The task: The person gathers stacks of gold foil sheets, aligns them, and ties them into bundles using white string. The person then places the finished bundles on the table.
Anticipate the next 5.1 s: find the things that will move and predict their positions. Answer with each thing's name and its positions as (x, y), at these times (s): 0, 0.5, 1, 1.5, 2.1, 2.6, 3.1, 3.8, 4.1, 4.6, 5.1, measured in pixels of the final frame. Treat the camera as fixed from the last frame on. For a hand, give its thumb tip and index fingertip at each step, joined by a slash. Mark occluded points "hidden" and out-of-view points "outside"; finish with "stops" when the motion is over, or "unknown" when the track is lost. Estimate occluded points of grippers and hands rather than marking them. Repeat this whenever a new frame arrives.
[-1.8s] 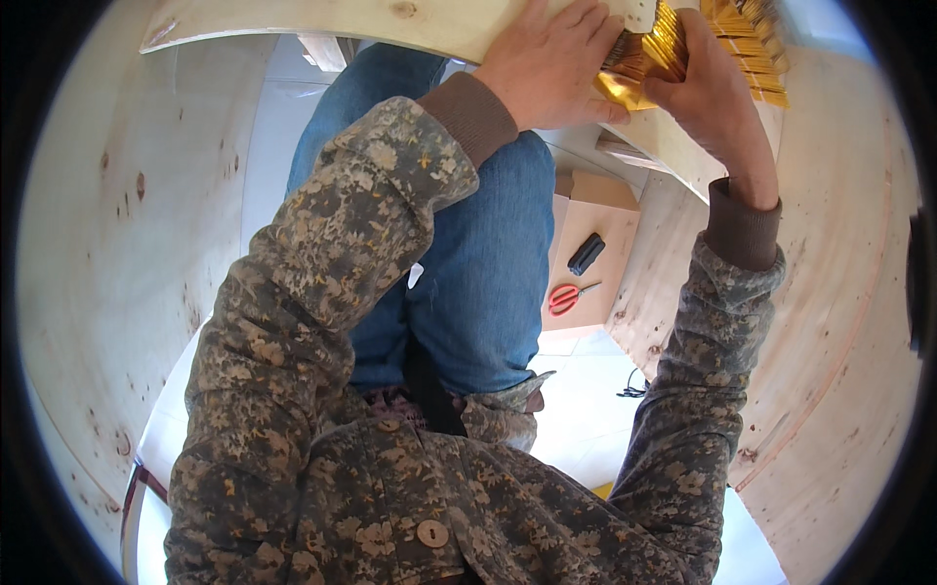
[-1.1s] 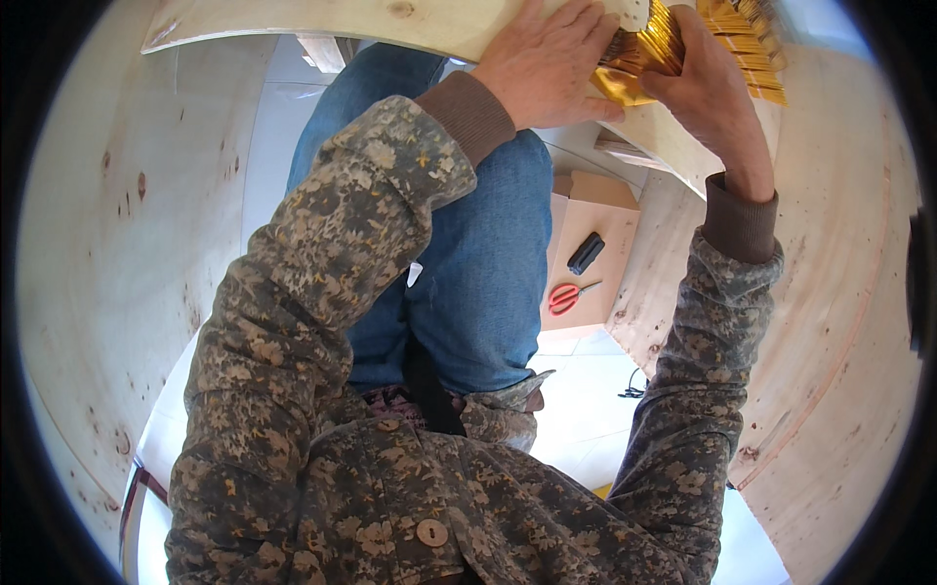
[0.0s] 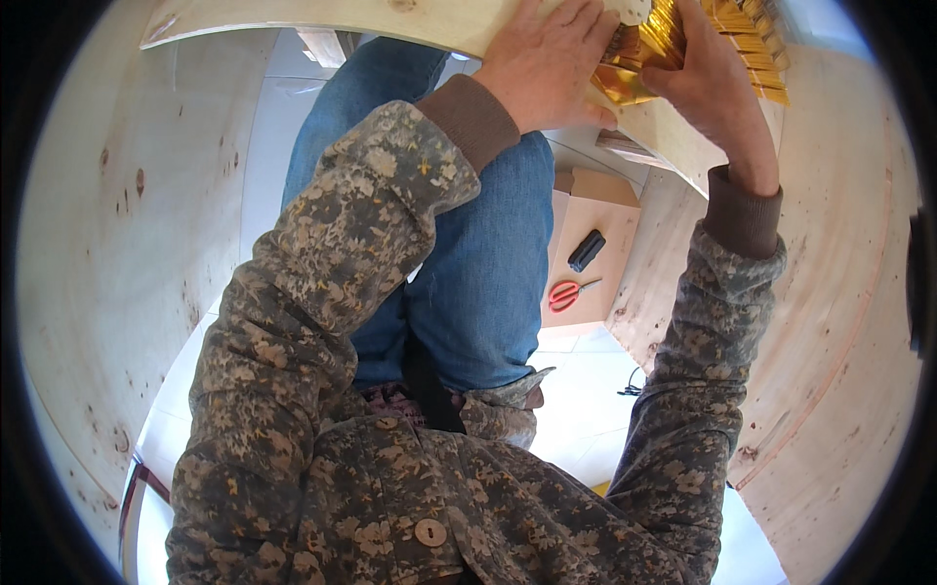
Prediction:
stack of folded gold foil sheets: (640, 56) (640, 56) (698, 90) (691, 97) (614, 72) (621, 60) (650, 88) (711, 266) (667, 313) (590, 377) (588, 412)
left hand: (610, 111)/(610, 13) (603, 110)/(611, 13) (656, 152)/outside (666, 166)/(651, 12) (560, 87)/(578, 11) (565, 71)/outside (619, 129)/(631, 22) (653, 393)/(725, 141) (613, 436)/(560, 160) (550, 430)/(453, 158) (511, 450)/(427, 203)
right hand: (650, 64)/(681, 41) (654, 64)/(673, 37) (710, 126)/(704, 84) (692, 148)/(693, 94) (594, 104)/(634, 62) (596, 90)/(630, 63) (625, 133)/(654, 85) (652, 298)/(648, 194) (622, 356)/(646, 235) (568, 441)/(619, 300) (589, 508)/(674, 314)

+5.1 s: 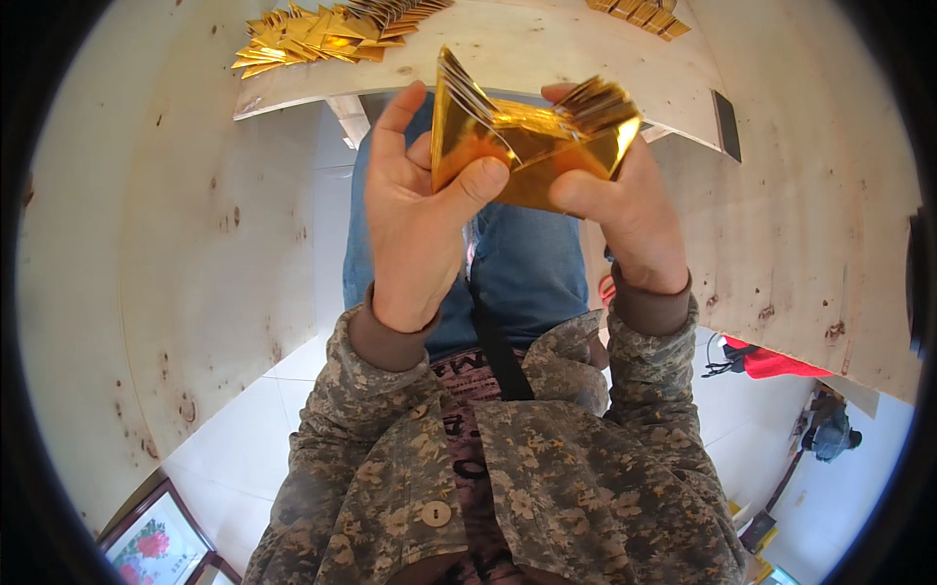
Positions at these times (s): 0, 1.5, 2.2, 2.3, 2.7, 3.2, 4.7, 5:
stack of folded gold foil sheets: (533, 143) (480, 123) (538, 162) (540, 163) (548, 167) (538, 167) (524, 157) (524, 162)
left hand: (490, 159)/(429, 89) (447, 139)/(408, 87) (517, 189)/(414, 82) (519, 193)/(420, 87) (528, 193)/(446, 96) (530, 184)/(478, 126) outside outside
right hand: (560, 177)/(559, 98) (554, 198)/(547, 83) (537, 219)/(550, 103) (534, 218)/(546, 128) (539, 205)/(557, 147) (533, 190)/(551, 164) (533, 172)/(529, 152) (525, 177)/(528, 153)

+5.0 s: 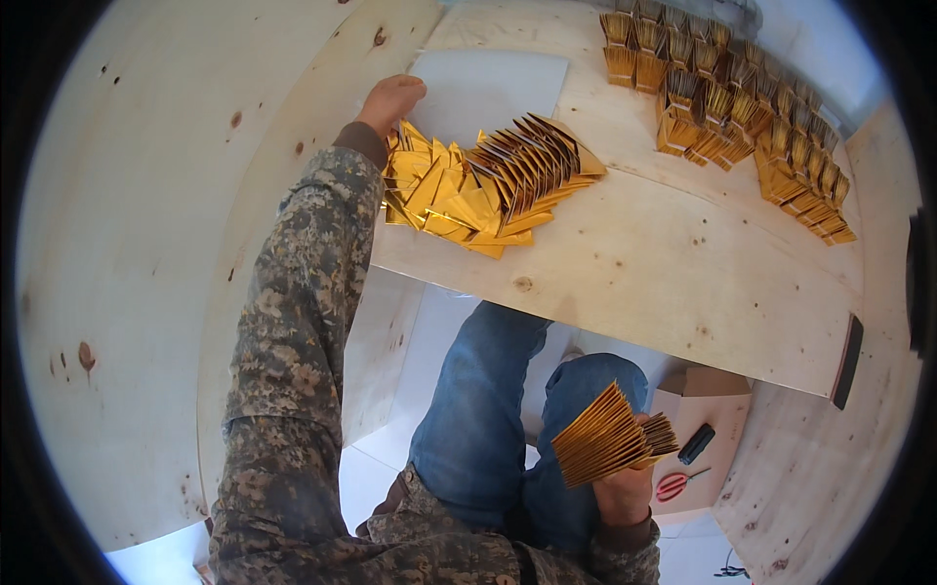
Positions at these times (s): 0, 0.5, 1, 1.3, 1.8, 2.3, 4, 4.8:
bunch of white strings: hidden hidden hidden (365, 148) (368, 135) (373, 126) (408, 153) (295, 50)
left hand: (418, 88)/(418, 86) (396, 68)/(398, 59) (374, 149)/(359, 130) (381, 166)/(373, 161) (363, 125)/(351, 128) (360, 110)/(361, 110) (400, 173)/(388, 171) (261, 9)/(272, 13)
right hand: (600, 467)/(625, 416) (608, 472)/(626, 429) (614, 476)/(629, 425) (613, 471)/(630, 423) (609, 469)/(626, 425) (613, 470)/(629, 426) (621, 483)/(633, 423) (619, 476)/(637, 422)

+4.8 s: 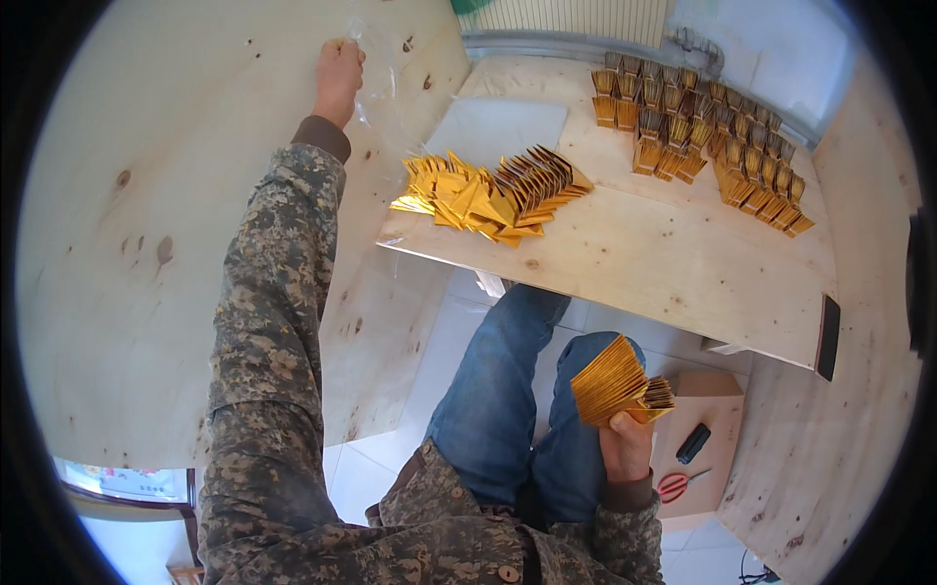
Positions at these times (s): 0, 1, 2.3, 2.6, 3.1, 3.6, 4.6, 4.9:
stack of folded gold foil sheets: (619, 385) (702, 468) (619, 268) (660, 419) (702, 475) (828, 466) hidden hidden
bunch of white strings: (375, 80) (163, 129) (200, 280) (265, 221) (398, 128) (419, 106) (470, 186) (470, 186)
single white string: hidden hidden (437, 364) (490, 440) (538, 357) (734, 389) (798, 375) (780, 418)
right hand: (618, 416)/(629, 376) (677, 515)/(692, 445) (624, 342)/(577, 227) (616, 402)/(583, 386) (719, 445)/(672, 428) (838, 470)/(822, 446) unknown

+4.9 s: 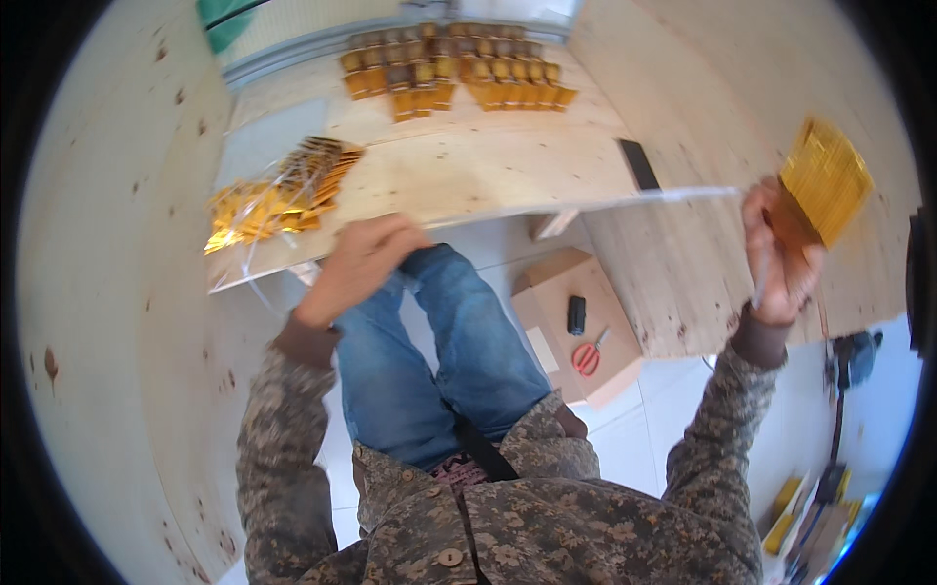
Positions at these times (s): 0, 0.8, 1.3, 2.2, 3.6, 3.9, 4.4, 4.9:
stack of folded gold foil sheets: (820, 187) (787, 153) (756, 120) (540, 147) (430, 246) (433, 241) (426, 248) (415, 250)
single white string: (600, 203) (631, 190) (621, 183) (485, 248) (445, 259) (441, 264) (432, 271) (420, 270)
left hand: (415, 238)/(422, 245) (236, 347)/(224, 329) (321, 299)/(276, 233) (453, 294)/(454, 279) (432, 312)/(414, 259) (431, 303)/(416, 267) (417, 306)/(409, 276) (411, 312)/(406, 284)
right hand: (816, 243)/(793, 175) (796, 191)/(777, 150) (782, 176)/(743, 116) (531, 176)/(544, 122) (425, 282)/(434, 218) (426, 286)/(438, 224) (419, 295)/(427, 227) (409, 304)/(417, 226)

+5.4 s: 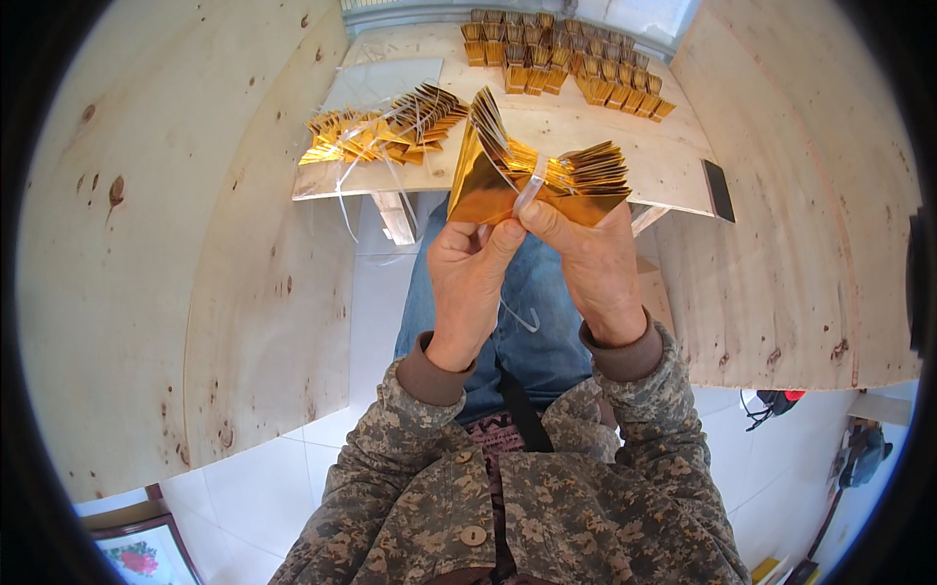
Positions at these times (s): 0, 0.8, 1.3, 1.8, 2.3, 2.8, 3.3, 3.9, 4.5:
single white string: (531, 187) (574, 224) (565, 222) (558, 229) (548, 199) (533, 197) stops
left hand: (513, 225)/(507, 196) (527, 232)/(496, 183) (519, 233)/(507, 200) (509, 243)/(495, 212) (513, 235)/(442, 174) (520, 225)/(491, 186) (516, 223)/(491, 189) (519, 230)/(511, 210) (514, 229)/(511, 224)
right hand: (526, 202)/(541, 156) (581, 204)/(553, 168) (573, 209)/(540, 175) (564, 213)/(535, 179) (545, 207)/(546, 165) (532, 210)/(534, 170) (536, 213)/(528, 174) (545, 200)/(544, 164) (544, 202)/(549, 166)

